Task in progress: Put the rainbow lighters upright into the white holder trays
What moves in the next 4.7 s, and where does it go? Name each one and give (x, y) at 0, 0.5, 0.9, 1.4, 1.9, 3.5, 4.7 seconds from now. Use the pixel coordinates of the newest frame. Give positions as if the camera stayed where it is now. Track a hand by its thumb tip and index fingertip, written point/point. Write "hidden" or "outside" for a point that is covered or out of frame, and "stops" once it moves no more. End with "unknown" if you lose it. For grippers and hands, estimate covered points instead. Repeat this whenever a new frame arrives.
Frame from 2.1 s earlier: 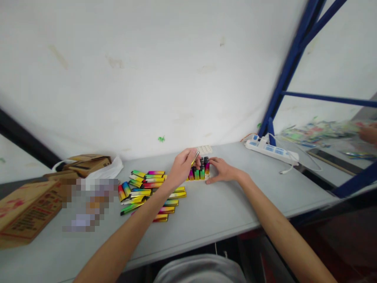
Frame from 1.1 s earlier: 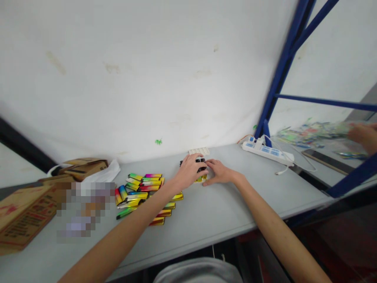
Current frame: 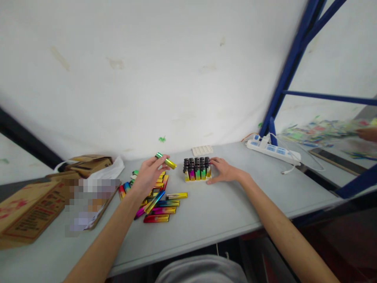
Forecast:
white holder tray full of lighters: (197, 171) (197, 171) (197, 171) (197, 171) (197, 171) (211, 164) (201, 153)
white holder tray with open slots: (202, 150) (202, 150) (202, 150) (202, 150) (202, 150) hidden (201, 174)
green-yellow lighter: (166, 161) (172, 170) (170, 173) (205, 162) (204, 169) (223, 167) (210, 155)
left hand: (167, 157)/(168, 159) (174, 162)/(174, 176) (174, 167)/(172, 177) (208, 162)/(207, 161) (211, 171)/(211, 167) unknown
right hand: (208, 185)/(206, 165) (209, 185)/(207, 166) (209, 185)/(206, 165) (208, 185)/(206, 166) (208, 185)/(205, 166) (221, 177)/(220, 162) (207, 164)/(210, 158)

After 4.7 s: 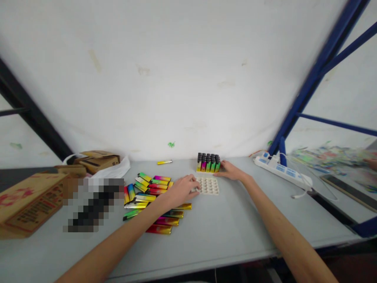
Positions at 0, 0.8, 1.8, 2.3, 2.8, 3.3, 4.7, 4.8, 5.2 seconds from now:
white holder tray with open slots: (207, 186) (204, 186) (199, 190) stops
silver-gold lighter: (164, 162) (166, 159) (174, 182) (181, 177) (185, 181) stops
blue-gold lighter: hidden (158, 211) (158, 211) (158, 211) (158, 211) (158, 211) (171, 186) stops
left hand: (198, 193)/(200, 190) (170, 163)/(166, 163) (178, 175)/(176, 188) (184, 175)/(186, 174) (188, 180)/(191, 178) (184, 182)/(185, 176) (177, 177)/(174, 191) (177, 178)/(174, 192) (178, 176)/(179, 187)
right hand: (213, 175)/(217, 170) (220, 186)/(223, 180) (207, 206)/(207, 186) (205, 206)/(203, 186) (206, 204)/(203, 185) stops

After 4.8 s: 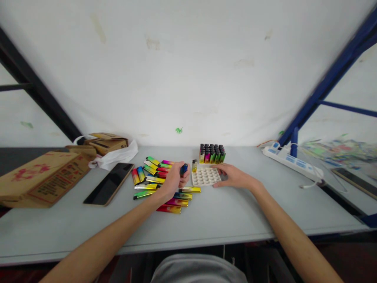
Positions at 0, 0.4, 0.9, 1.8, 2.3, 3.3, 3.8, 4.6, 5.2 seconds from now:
blue-gold lighter: (183, 169) (185, 167) (197, 166) (195, 164) (195, 164) (195, 164) (195, 164) hidden hidden
silver-gold lighter: (190, 189) (190, 189) (190, 189) (191, 189) (184, 173) (179, 165) (195, 169) stops
green-yellow lighter: (153, 160) (153, 160) (153, 160) (153, 160) (153, 160) (153, 160) (153, 160) (152, 156) (152, 152)
left hand: (186, 162)/(184, 175) (187, 160)/(188, 171) (197, 168)/(196, 166) (186, 187)/(183, 184) (185, 172)/(185, 170) (182, 155)/(184, 165) (195, 170)/(196, 167) (172, 157)/(175, 146) (153, 156)/(151, 156)

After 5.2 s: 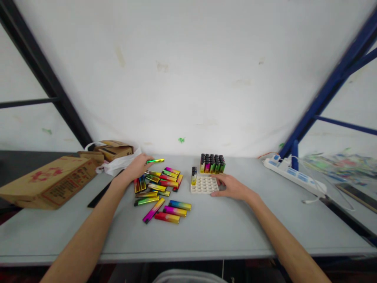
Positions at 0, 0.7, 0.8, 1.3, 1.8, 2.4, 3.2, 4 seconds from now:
green-yellow lighter: (155, 160) (172, 161) (178, 168) (181, 173) (186, 174) (194, 182) stops
left hand: (156, 164)/(154, 164) (178, 160)/(179, 159) (183, 163)/(185, 168) (185, 168)/(183, 178) (189, 169)/(191, 172) (195, 182)/(200, 178) (166, 170)/(169, 170) (181, 157)/(183, 166)

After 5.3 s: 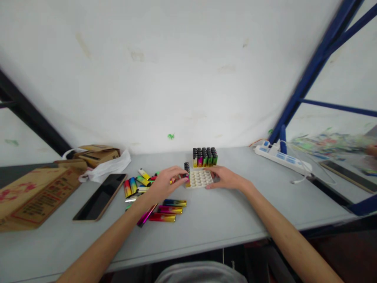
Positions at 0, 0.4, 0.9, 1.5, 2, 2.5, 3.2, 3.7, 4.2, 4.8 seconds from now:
green-yellow lighter: hidden hidden (165, 172) (163, 162) (173, 170) (176, 162) (191, 166) stops
red-gold lighter: hidden hidden (161, 178) (161, 178) (161, 178) (161, 178) (161, 178) (161, 178) (162, 176) (167, 160)
left hand: (188, 179)/(189, 177) (189, 179)/(189, 166) (161, 173)/(159, 172) (164, 153)/(168, 159) (175, 166)/(174, 175) (180, 156)/(181, 158) (193, 163)/(192, 162) (180, 156)/(181, 159) (160, 177)/(158, 175) (169, 152)/(172, 156)

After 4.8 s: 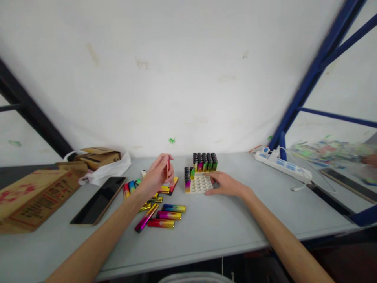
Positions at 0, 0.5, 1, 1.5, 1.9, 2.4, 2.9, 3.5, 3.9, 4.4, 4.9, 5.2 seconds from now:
red-gold lighter: (168, 165) (166, 173) (170, 171) (189, 164) (194, 175) stops
red-gold lighter: (173, 186) (173, 186) (173, 186) (173, 186) (173, 186) (173, 186) (173, 186) (173, 186) (173, 186) (178, 173) (170, 172) (166, 169)
left hand: (170, 157)/(173, 160) (174, 170)/(166, 179) (178, 169)/(173, 180) (196, 152)/(197, 159) (200, 175)/(199, 173) (197, 172)/(196, 174) (197, 171)/(197, 172) (197, 171)/(197, 170) (174, 178)/(171, 179) (181, 176)/(181, 174) (173, 166)/(172, 165) (169, 161)/(172, 166)

